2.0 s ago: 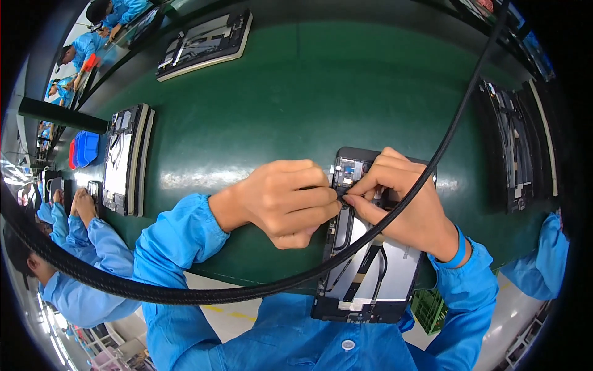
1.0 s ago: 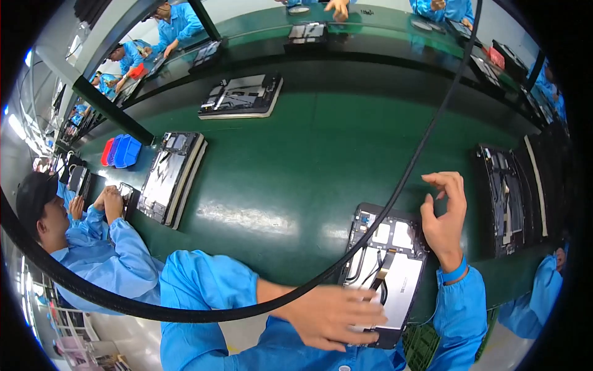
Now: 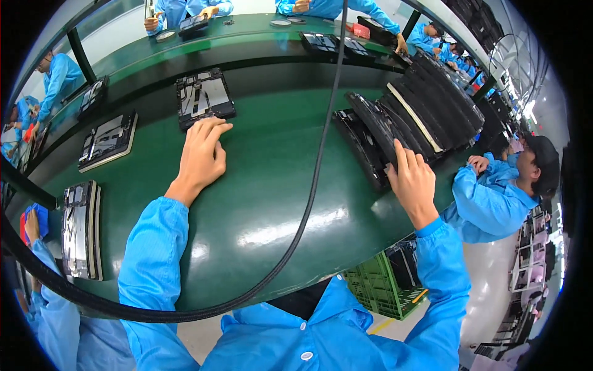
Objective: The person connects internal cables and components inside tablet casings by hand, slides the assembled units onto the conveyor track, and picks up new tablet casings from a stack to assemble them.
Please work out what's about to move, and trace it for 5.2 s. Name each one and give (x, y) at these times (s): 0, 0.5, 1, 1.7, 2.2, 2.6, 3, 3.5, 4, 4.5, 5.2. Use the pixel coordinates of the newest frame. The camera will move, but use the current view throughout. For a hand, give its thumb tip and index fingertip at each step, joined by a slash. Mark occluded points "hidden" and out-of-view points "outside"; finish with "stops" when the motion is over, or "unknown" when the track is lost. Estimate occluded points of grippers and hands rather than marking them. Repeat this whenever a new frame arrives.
open black tablet casing: (205, 98) (179, 114) stops
open black tablet casing: (380, 137) (334, 182) (292, 247) (290, 244) (289, 241) (291, 241) (290, 239) (291, 237) (292, 242) (298, 242) (297, 240)
left hand: (215, 144)/(227, 125) (243, 188)/(246, 154) (253, 219)/(260, 176) (250, 241)/(269, 182) (250, 246)/(276, 190) (249, 245)/(270, 185) (253, 240)/(260, 228) (255, 248)/(258, 232) (261, 252)/(272, 234) (297, 267)/(314, 244) (305, 263)/(313, 233)
right hand: (392, 168)/(397, 142) (359, 219)/(352, 195) (290, 199)/(275, 186) (281, 204)/(286, 198) (294, 217)/(292, 208) (304, 227)/(303, 219) (306, 230)/(310, 223) (304, 232)/(308, 224) (312, 222)/(315, 218) (328, 211)/(328, 207) (328, 214)/(330, 210)

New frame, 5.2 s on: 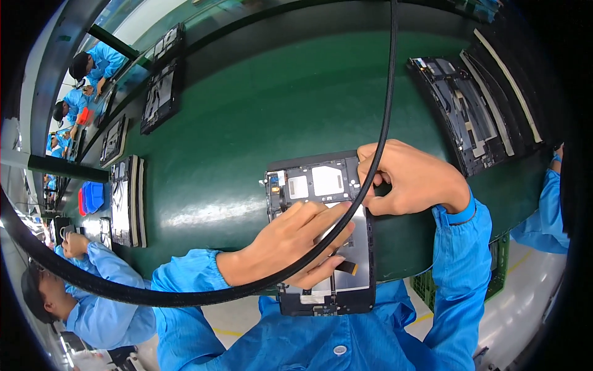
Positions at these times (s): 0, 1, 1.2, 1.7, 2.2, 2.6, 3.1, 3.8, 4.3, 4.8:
left hand: (331, 258)/(347, 225) (339, 256)/(341, 229) (340, 254)/(342, 227) (339, 251)/(338, 228) (349, 253)/(334, 234) (344, 248)/(336, 230) (263, 200)/(268, 198) (267, 266)/(272, 261) (279, 281)/(284, 274) (273, 265)/(273, 256)
right hand: (373, 202)/(378, 195) (349, 191)/(356, 181) (345, 192)/(352, 183) (368, 206)/(357, 161) (364, 205)/(360, 162) (366, 205)/(360, 159) (350, 181)/(347, 168) (308, 252)/(300, 253) (312, 235)/(301, 234) (308, 229)/(296, 219)

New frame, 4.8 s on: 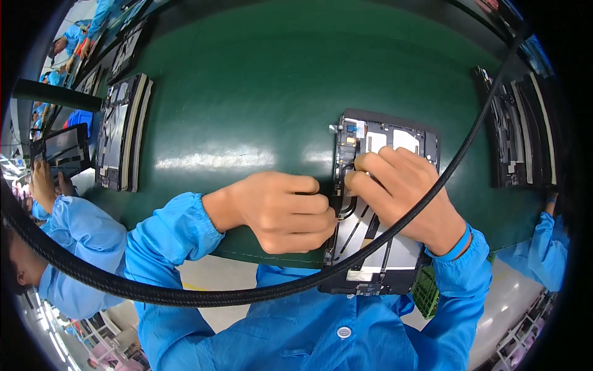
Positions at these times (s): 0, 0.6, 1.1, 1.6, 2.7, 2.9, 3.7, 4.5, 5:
open black tablet casing: (379, 204) (387, 199) (390, 200) (390, 200) (387, 203) (389, 211) (396, 204) outside outside
open black tablet casing: (503, 130) (503, 130) (503, 130) (503, 130) (503, 130) (503, 130) (503, 130) (417, 182) (381, 208)
left hand: (314, 232)/(320, 220) (321, 228)/(329, 214) (323, 222)/(329, 206) (319, 195)/(333, 177) (318, 173)/(344, 163) (314, 171)/(341, 162) (343, 276)/(379, 273) (339, 112)/(360, 80) (328, 163)/(361, 112)
right hand: (364, 195)/(359, 182) (363, 184)/(363, 177) (354, 168)/(353, 161) (356, 155)/(352, 148) (357, 155)/(358, 140) (355, 150)/(357, 134) (494, 161)/(517, 138) (372, 245)/(376, 220) (372, 156)/(377, 131)

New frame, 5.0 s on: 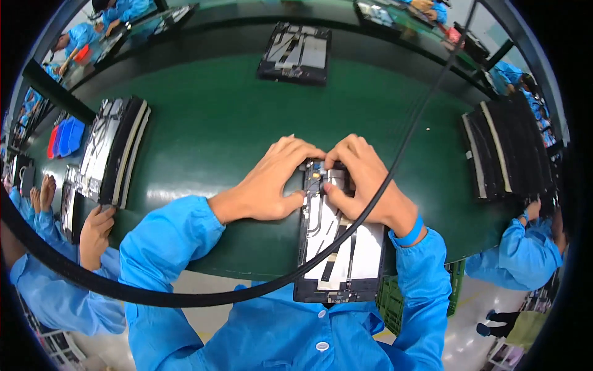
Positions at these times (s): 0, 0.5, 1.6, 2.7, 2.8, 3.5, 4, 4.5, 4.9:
left hand: (296, 196)/(323, 154) (295, 211)/(332, 163) (290, 212)/(336, 165) (292, 204)/(326, 177) (291, 214)/(313, 204) (290, 220)/(305, 204) (302, 218)/(320, 201) (333, 269)/(359, 252) (342, 252)/(342, 234)
right hand: (332, 189)/(336, 169) (334, 191)/(342, 183) (336, 196)/(345, 188) (343, 211)/(345, 199) (342, 211)/(346, 200) (339, 213)/(345, 206) (351, 210)/(354, 205) (381, 211)/(384, 206) (383, 213)/(386, 210)

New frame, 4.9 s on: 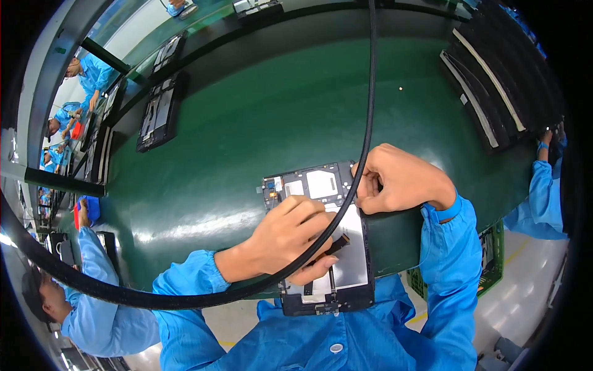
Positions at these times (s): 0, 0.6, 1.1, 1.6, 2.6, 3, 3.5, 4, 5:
left hand: (327, 259)/(322, 241) (326, 250)/(323, 237) (334, 254)/(325, 240) (335, 247)/(327, 234) (338, 240)/(331, 228) (341, 238)/(324, 231) (327, 231)/(324, 219) (270, 217)/(269, 215) (285, 290)/(283, 274)
right hand: (367, 205)/(372, 200) (366, 207)/(370, 199) (367, 206)/(371, 200) (342, 190)/(348, 185) (347, 190)/(332, 156) (363, 204)/(339, 155) (361, 202)/(348, 166) (358, 167)/(342, 131) (328, 248)/(316, 244)

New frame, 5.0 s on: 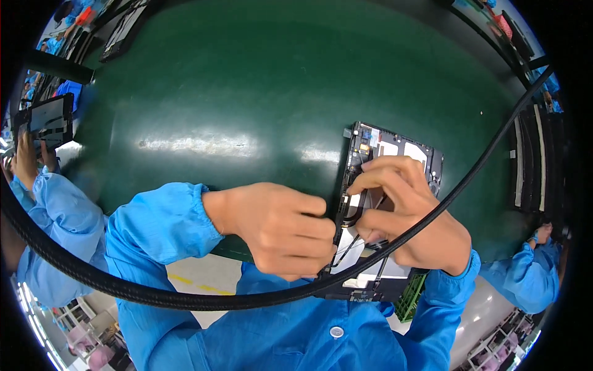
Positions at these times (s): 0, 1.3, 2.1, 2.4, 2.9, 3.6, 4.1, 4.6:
left hand: (318, 266)/(319, 245) (319, 247)/(320, 218) (320, 241)/(318, 212) (328, 235)/(321, 202) (337, 204)/(331, 170) (332, 191)/(344, 168) (332, 192)/(340, 166) (330, 270)/(351, 254)
right hand: (379, 230)/(374, 223) (368, 195)/(370, 191) (355, 184)/(359, 176) (355, 178)/(357, 169) (363, 161)/(356, 134) (365, 166)/(361, 117) (364, 161)/(356, 119) (450, 135)/(469, 108)

